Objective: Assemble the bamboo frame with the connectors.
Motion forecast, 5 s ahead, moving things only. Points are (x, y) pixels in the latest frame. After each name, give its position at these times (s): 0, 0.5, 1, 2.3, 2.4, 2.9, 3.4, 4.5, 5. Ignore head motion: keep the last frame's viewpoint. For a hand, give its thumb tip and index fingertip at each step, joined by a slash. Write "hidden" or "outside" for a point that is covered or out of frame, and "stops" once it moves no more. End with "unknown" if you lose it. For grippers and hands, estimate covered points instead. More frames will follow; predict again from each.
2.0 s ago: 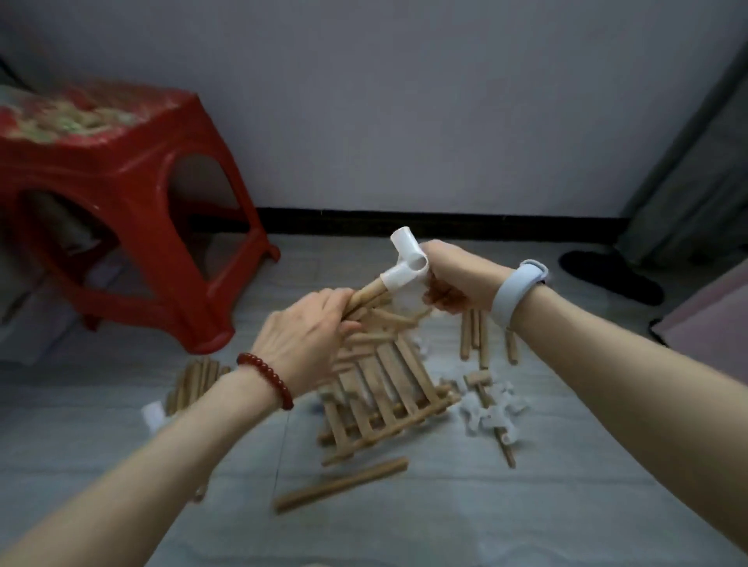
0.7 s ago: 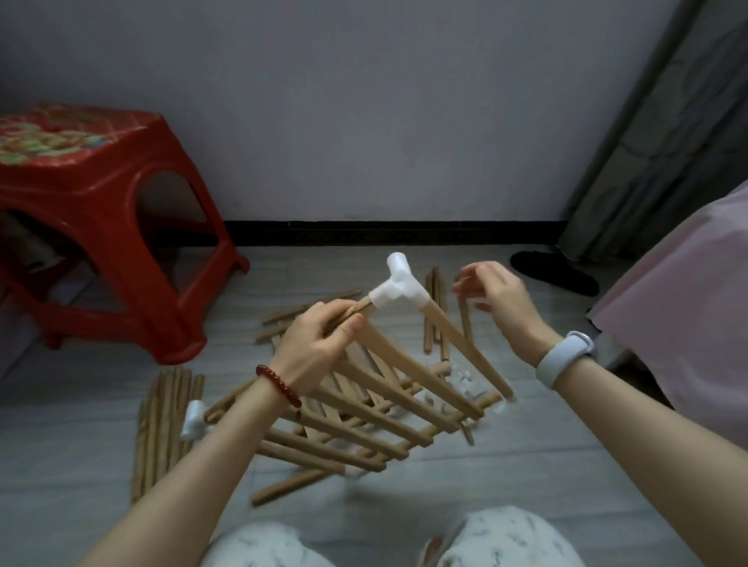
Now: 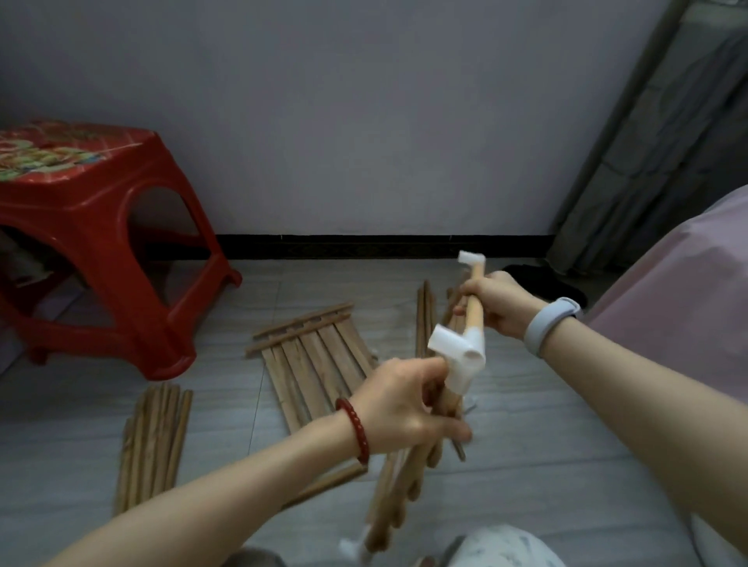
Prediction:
slatted bamboo frame with white connectors: (430, 427) (438, 376) (478, 425) (351, 433) (359, 459) (372, 475) (360, 468) (364, 491) (423, 475)
white plastic corner connector: hidden hidden hidden (498, 373) (505, 397) (539, 452) (524, 464) (528, 483) (520, 436)
left hand: (468, 430)/(446, 405) (434, 396)/(436, 393) (420, 372)/(410, 340) (501, 387)/(484, 392) (510, 418)/(487, 420) (522, 456)/(502, 450) (513, 463)/(496, 455) (529, 463)/(494, 490) (517, 420)/(492, 448)
right hand: (460, 293)/(460, 290) (436, 332)/(421, 311) (484, 365)/(484, 369) (494, 336)/(495, 369) (503, 355)/(499, 392) (535, 404)/(532, 445) (518, 417)/(518, 454) (528, 439)/(517, 446) (524, 397)/(520, 408)

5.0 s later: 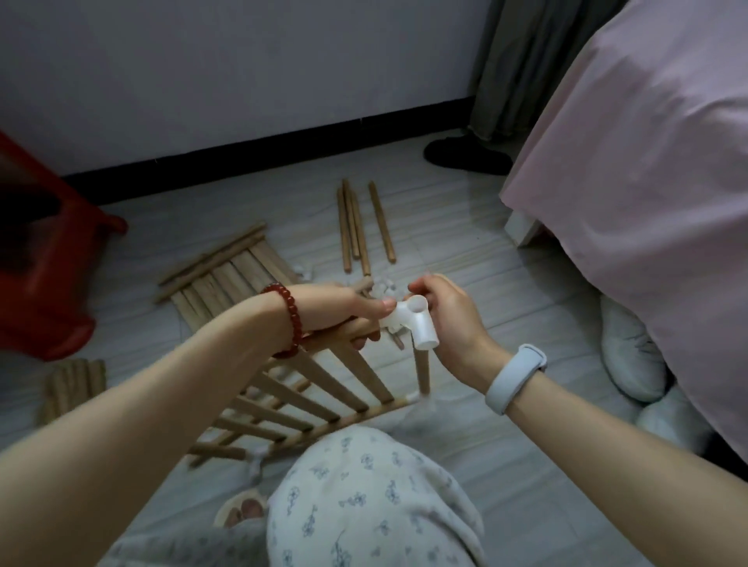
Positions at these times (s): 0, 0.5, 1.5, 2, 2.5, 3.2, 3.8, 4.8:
slatted bamboo frame with white connectors: (310, 386) (278, 387) (218, 409) (234, 354) (245, 415) (270, 354) (282, 355) (321, 339)
white plastic corner connector: (413, 318) (288, 232) (101, 289) (138, 298) (139, 306) (151, 306) (149, 322) (189, 310)
left hand: (402, 303)/(380, 339) (256, 222)/(275, 282) (132, 273)/(126, 255) (175, 303)/(152, 268) (166, 280)/(143, 278) (161, 284)/(160, 310) (157, 290)/(163, 295) (194, 303)/(184, 305)
right hand: (415, 277)/(409, 289) (331, 254)/(316, 247) (165, 296)/(180, 311) (181, 291)/(204, 301) (179, 284)/(211, 298) (185, 292)/(215, 287) (190, 301)/(215, 294) (247, 292)/(248, 294)

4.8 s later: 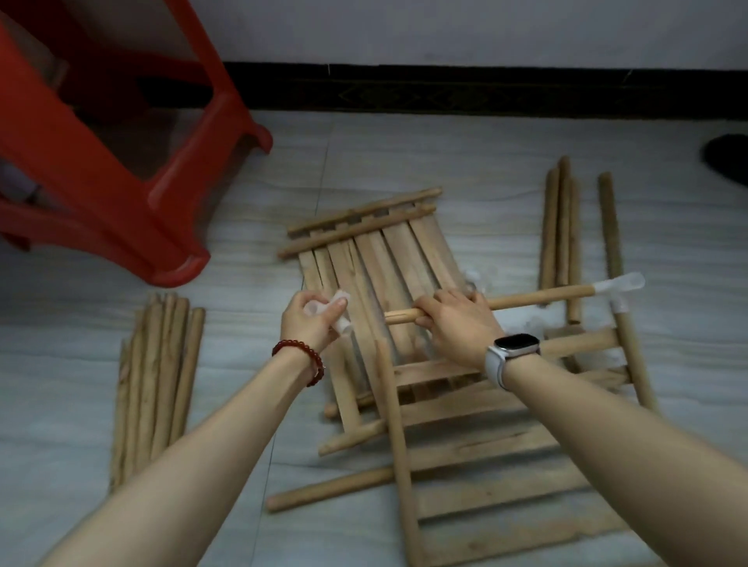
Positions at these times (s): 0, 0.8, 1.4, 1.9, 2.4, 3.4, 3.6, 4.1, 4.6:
slatted bamboo frame with white connectors: (514, 438) (512, 446) (513, 443) (517, 445) (514, 445) (514, 441) (513, 443) (509, 442) (569, 458)
white plastic corner connector: (333, 310) (366, 325) (379, 315) (390, 312) (378, 319) (375, 314) (368, 313) (375, 318) (437, 288)
left hand: (342, 301)/(329, 301) (369, 319)/(364, 302) (385, 314)/(382, 299) (399, 325)/(392, 302) (396, 337)/(378, 308) (381, 323)/(383, 304) (373, 321)/(375, 304) (381, 324)/(382, 314) (444, 300)/(442, 253)
right hand: (417, 312)/(412, 310) (418, 320)/(414, 319) (420, 320)/(418, 323) (433, 316)/(429, 317) (426, 310)/(423, 305) (429, 287)/(427, 287) (424, 299)/(421, 298) (418, 315)/(416, 313) (492, 288)/(484, 287)

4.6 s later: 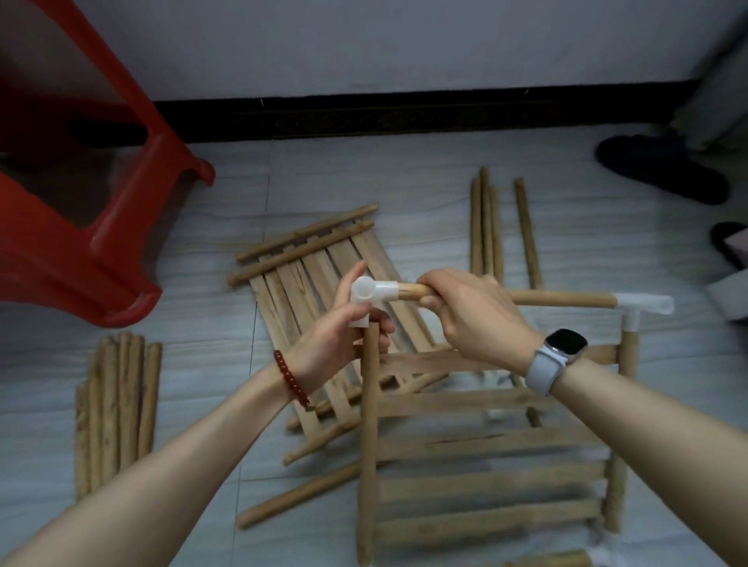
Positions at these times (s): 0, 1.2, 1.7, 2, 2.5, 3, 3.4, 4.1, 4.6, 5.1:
slatted bamboo frame with white connectors: (491, 427) outside outside outside outside outside outside outside (400, 566) outside
white plastic corner connector: (369, 293) outside outside outside outside outside outside outside outside (734, 515)
left hand: (373, 305)/(374, 261) outside outside outside outside outside outside outside (693, 549)/(669, 498) (647, 477)/(620, 475)
right hand: (419, 288)/(414, 287) outside outside outside outside outside outside (726, 486)/(725, 529) (737, 421)/(721, 467) outside/(726, 510)

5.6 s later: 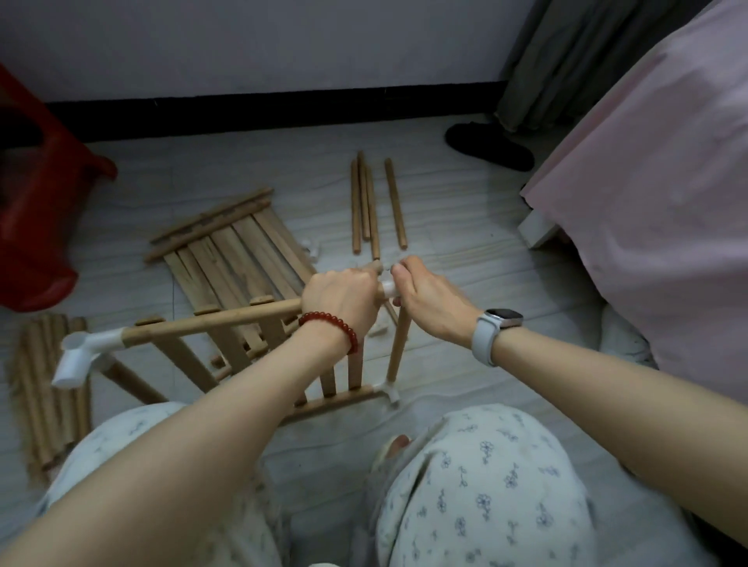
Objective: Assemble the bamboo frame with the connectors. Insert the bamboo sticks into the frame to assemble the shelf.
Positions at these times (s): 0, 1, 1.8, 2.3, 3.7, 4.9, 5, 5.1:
slatted bamboo frame with white connectors: (263, 351) (274, 337) (248, 337) (229, 320) (271, 333) (274, 337) (275, 349) (270, 353)
white plastic corner connector: (390, 288) (365, 235) (291, 226) (276, 212) (302, 219) (312, 227) (309, 234) (304, 237)
bamboo stick: hidden hidden hidden hidden (79, 375) (86, 299) (102, 280) (85, 251)
left hand: (374, 281)/(366, 276) (307, 239)/(299, 232) (234, 349)/(226, 304) (231, 385)/(229, 328) (163, 433)/(176, 417) (104, 354)/(89, 343) (112, 335)/(100, 324) (102, 313)/(91, 302)
right hand: (391, 262)/(389, 278) (348, 230)/(358, 218) (321, 293)/(332, 283) (307, 286)/(311, 287) (339, 282)/(338, 290) (345, 291)/(340, 299) (343, 298)/(339, 308) (338, 304)/(336, 313)

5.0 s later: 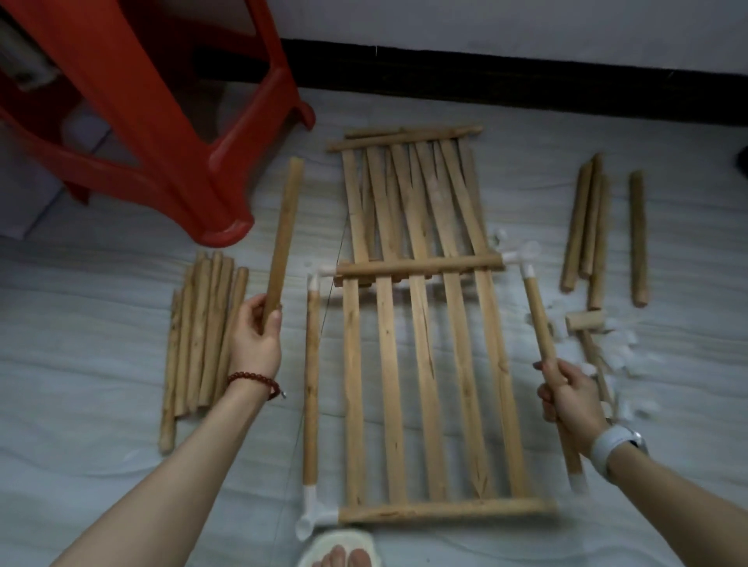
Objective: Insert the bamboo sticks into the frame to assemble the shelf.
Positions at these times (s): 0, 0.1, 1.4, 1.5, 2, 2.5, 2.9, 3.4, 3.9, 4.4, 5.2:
slatted bamboo frame with white connectors: (428, 386) (421, 388) (415, 387) (413, 387) (415, 408) (404, 436) (404, 432) (408, 430) (406, 427) (400, 443) (400, 443)
white plastic corner connector: (524, 256) (514, 258) (506, 264) (504, 267) (525, 301) (484, 311) stops
bamboo stick: (283, 243) (278, 207) (220, 199) (219, 200) (283, 238) (226, 278) (216, 286) (248, 288) stops
bamboo stick: hidden hidden hidden hidden hidden hidden hidden hidden hidden (200, 347) (618, 289)
bamboo stick: hidden hidden hidden hidden hidden hidden hidden hidden hidden (215, 347) (412, 338)
left hand: (275, 310)/(267, 293) (274, 284)/(268, 267) (283, 249)/(271, 236) (282, 248)/(271, 239) (309, 268)/(300, 255) (281, 305)/(276, 299) (270, 311)/(265, 302) (284, 323)/(280, 310) (241, 361)/(206, 350) (233, 387)/(212, 386) (395, 375)/(383, 392)
right hand: (545, 359)/(532, 368) (534, 363)/(524, 373) (397, 280)/(388, 251) (400, 278)/(385, 260) (423, 299)/(400, 285) (392, 342)/(377, 309) (393, 347)/(375, 306) (389, 349)/(377, 308) (390, 349)/(376, 308) (376, 380)/(369, 366) (583, 287)/(587, 294)

